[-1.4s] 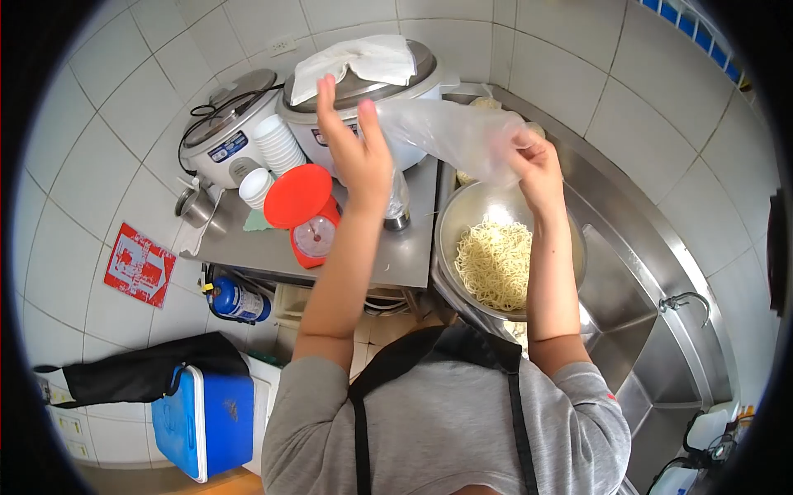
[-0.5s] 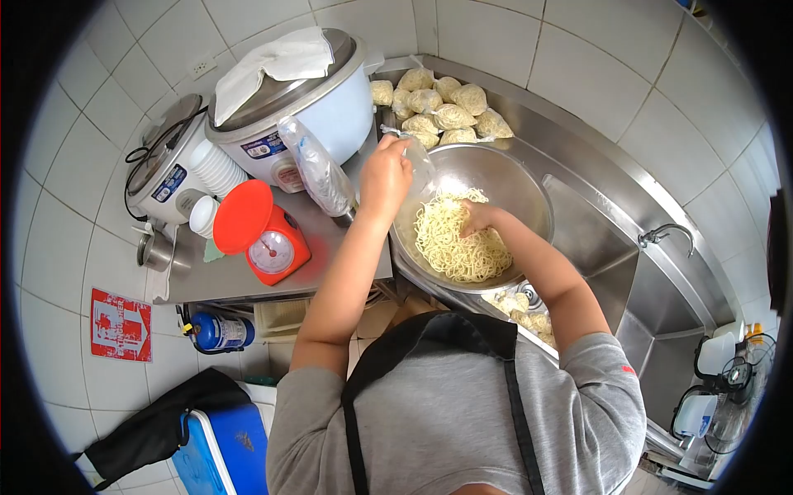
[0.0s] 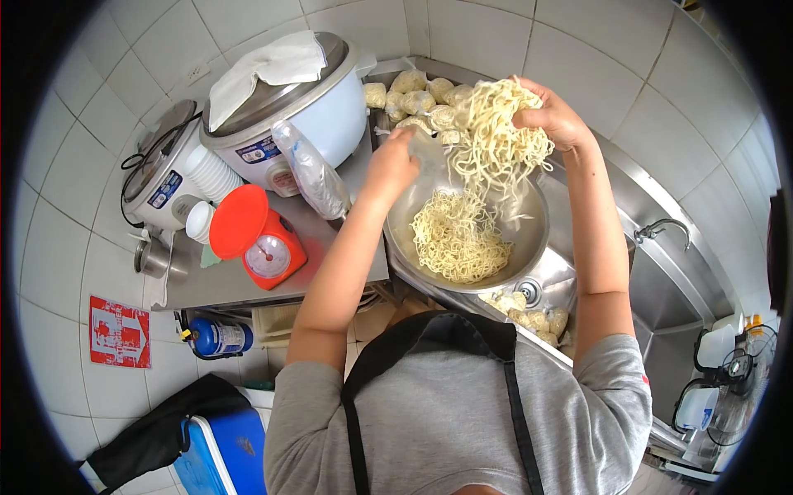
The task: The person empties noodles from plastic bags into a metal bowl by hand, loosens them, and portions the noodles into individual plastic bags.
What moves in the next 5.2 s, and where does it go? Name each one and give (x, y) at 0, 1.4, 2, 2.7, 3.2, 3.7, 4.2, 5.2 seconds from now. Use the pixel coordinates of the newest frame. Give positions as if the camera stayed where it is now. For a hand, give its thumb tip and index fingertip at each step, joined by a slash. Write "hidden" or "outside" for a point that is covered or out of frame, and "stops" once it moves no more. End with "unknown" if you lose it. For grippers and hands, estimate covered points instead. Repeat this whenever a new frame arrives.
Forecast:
clear plastic bag: (429, 167) (458, 183) (446, 195) (445, 199) (438, 193) (431, 152) (440, 200) (434, 227)
bunch of yellow noodles: (498, 134) (464, 243) (464, 243) (464, 243) (464, 243) (462, 247) (493, 113) (442, 197)
left hand: (414, 157)/(414, 128) (470, 167)/(462, 129) (441, 171)/(435, 138) (429, 189)/(427, 159) (414, 181)/(423, 158) (410, 130)/(403, 105) (439, 186)/(432, 157) (441, 208)/(438, 177)
right hand: (512, 131)/(489, 102) (483, 219)/(492, 185) (450, 169)/(443, 162) (457, 167)/(449, 153) (469, 174)/(466, 166) (454, 245)/(436, 223) (505, 85)/(491, 68) (453, 205)/(442, 188)

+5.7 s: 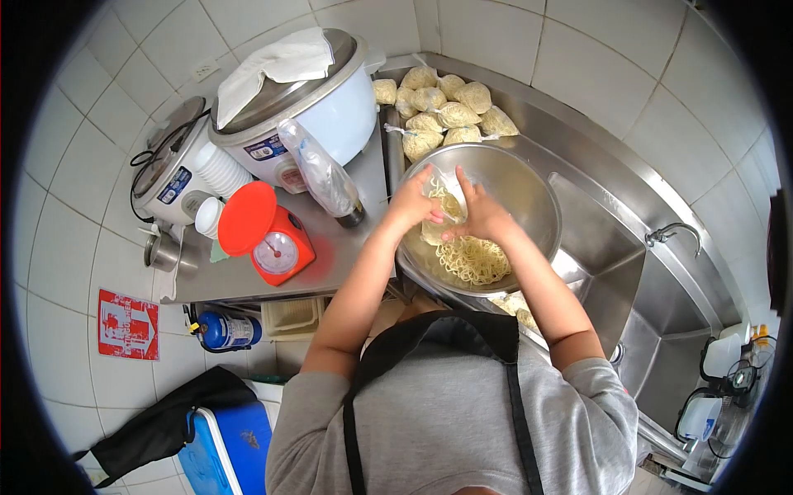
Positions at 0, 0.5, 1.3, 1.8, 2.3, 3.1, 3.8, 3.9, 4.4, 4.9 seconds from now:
clear plastic bag: (441, 215) (443, 211) (391, 182) (196, 186) (231, 214) (226, 204) (394, 172) (393, 178) (400, 181) (436, 165)
bunch of yellow noodles: (473, 259) (473, 259) (473, 259) (473, 259) (473, 259) (473, 259) (476, 251) (474, 252) (472, 241) (471, 240)
left hand: (435, 203)/(426, 167) (428, 205)/(431, 175) (352, 156)/(358, 117) (168, 173)/(162, 147) (237, 221)/(235, 184) (222, 219)/(200, 187) (364, 162)/(356, 119) (367, 159)/(362, 120) (382, 156)/(375, 124) (424, 147)/(406, 116)
right hand: (457, 223)/(464, 179) (454, 182)/(440, 173) (474, 90)/(456, 72) (493, 176)/(494, 168) (532, 194)/(540, 177) (473, 249)/(464, 215) (488, 259)/(469, 221) (486, 272)/(463, 229) (495, 226)/(481, 203) (486, 218)/(475, 195)

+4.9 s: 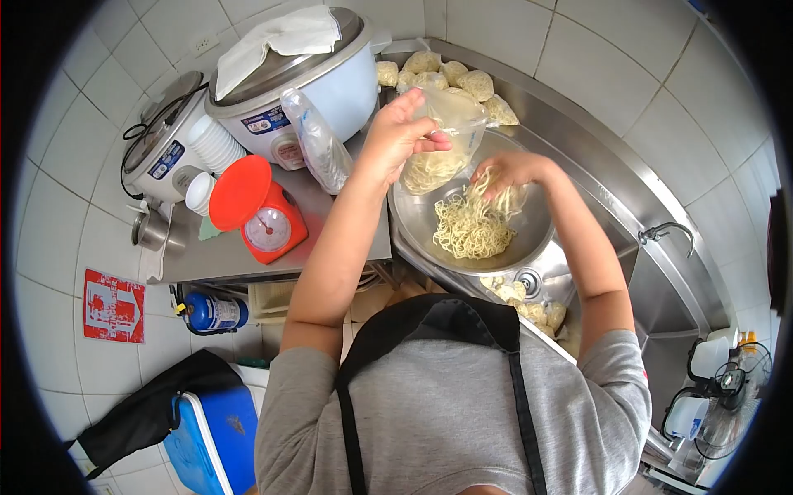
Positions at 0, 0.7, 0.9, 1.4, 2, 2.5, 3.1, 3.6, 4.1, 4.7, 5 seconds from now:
clear plastic bag: (442, 144) (436, 163) (431, 155) (468, 154) stops
clear plastic bag: hidden hidden hidden (321, 141) (310, 127) (285, 93) (331, 85) (477, 146) (442, 147) (439, 166) (425, 163)
bunch of yellow noodles: (477, 219) (465, 229) (467, 228) (474, 216) (474, 216) (474, 216) (474, 216) (474, 216) (466, 228) (465, 251) (488, 227)
left hand: (434, 123)/(415, 92) (420, 137)/(406, 124) (403, 131)/(397, 111) (312, 116)/(313, 98) (267, 77)/(284, 84) (233, 40)/(252, 39) (245, 43)/(256, 27) (440, 145)/(459, 127) (405, 158)/(408, 128) (430, 186)/(437, 162) (457, 208)/(471, 182)
right hand: (488, 201)/(477, 178) (461, 253)/(442, 204) (456, 235)/(445, 198) (456, 186)/(449, 159) (332, 178)/(345, 145) (335, 186)/(349, 157) (400, 124)/(397, 96) (484, 138)/(511, 150) (449, 204)/(476, 190) (468, 261)/(446, 235) (489, 214)/(472, 208)

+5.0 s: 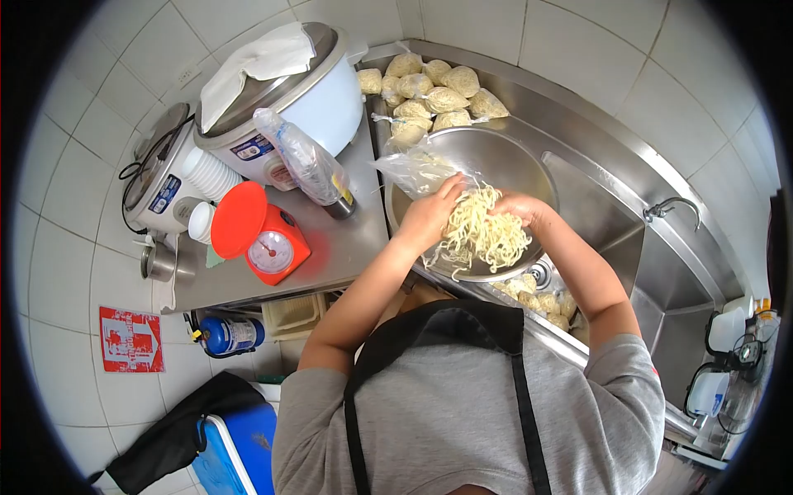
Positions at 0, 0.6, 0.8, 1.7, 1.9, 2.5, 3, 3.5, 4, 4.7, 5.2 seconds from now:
clear plastic bag: (414, 171) (436, 205) (437, 206) (463, 229) (461, 228) (467, 196) (449, 212) (447, 213) (434, 189) (436, 209) (434, 212)
bunch of yellow noodles: (483, 229) (485, 204) (485, 205) (481, 219) (483, 215) hidden hidden hidden hidden hidden hidden
left hand: (452, 211)/(462, 184) (476, 211)/(470, 177) (472, 215)/(471, 179) (466, 225)/(466, 195) (471, 217)/(464, 184) (459, 207)/(452, 168) (428, 193)/(431, 187) (414, 197)/(421, 200) (409, 153)/(418, 164) (403, 204)/(409, 204) (400, 212)/(407, 206)
right hand: (485, 214)/(468, 209) (482, 204)/(479, 199) (486, 207)/(487, 203) (472, 201)/(481, 199) (479, 191)/(483, 190) (486, 174)/(493, 174) (490, 206)/(474, 204) (477, 183)/(479, 177) (453, 258)/(450, 255) (498, 229)/(500, 228) (439, 262)/(442, 260)

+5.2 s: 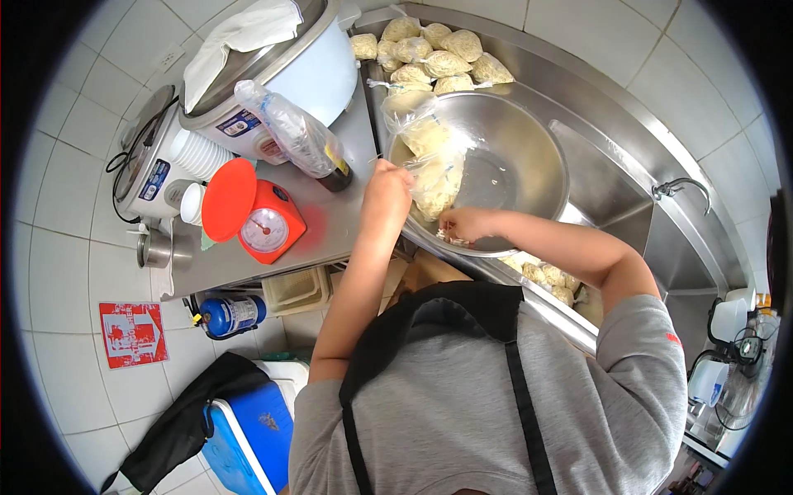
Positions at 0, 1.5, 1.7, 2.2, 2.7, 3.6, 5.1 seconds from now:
clear plastic bag: (436, 183) (341, 174) (232, 181) (188, 190) (204, 206) (261, 206) (468, 199)
left hand: (399, 183)/(407, 176) (316, 157)/(315, 112) (182, 161)/(189, 118) (174, 189)/(178, 159) (226, 200)/(227, 187) (247, 194)/(234, 130) (451, 174)/(463, 140)
right hand: (442, 234)/(444, 232) (407, 94)/(379, 90) (433, 74)/(424, 76) (485, 128)/(486, 127) (491, 149)/(490, 141) (303, 137)/(292, 139) (487, 178)/(471, 173)

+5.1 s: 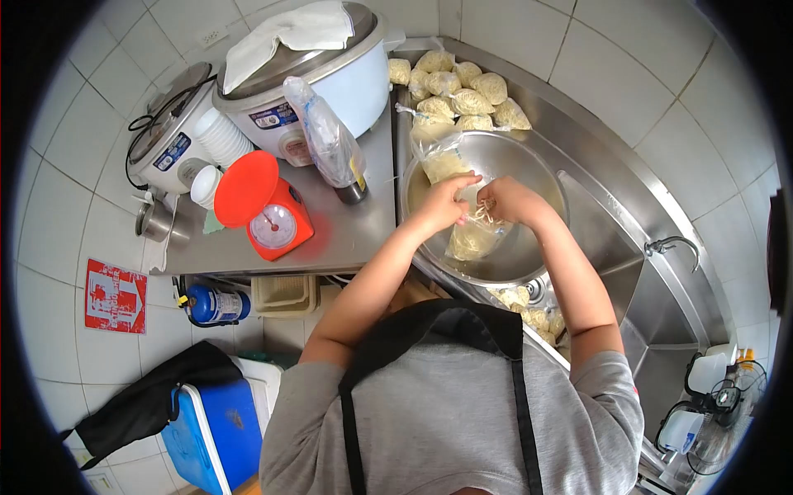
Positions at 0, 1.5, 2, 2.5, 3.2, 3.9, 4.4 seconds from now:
clear plastic bag: (442, 161) (443, 181) (442, 192) (441, 207) (455, 190) (445, 193) (444, 183)
left hand: (464, 206)/(480, 177) (443, 169)/(435, 138) unknown
right hand: (496, 215)/(481, 208) outside unknown

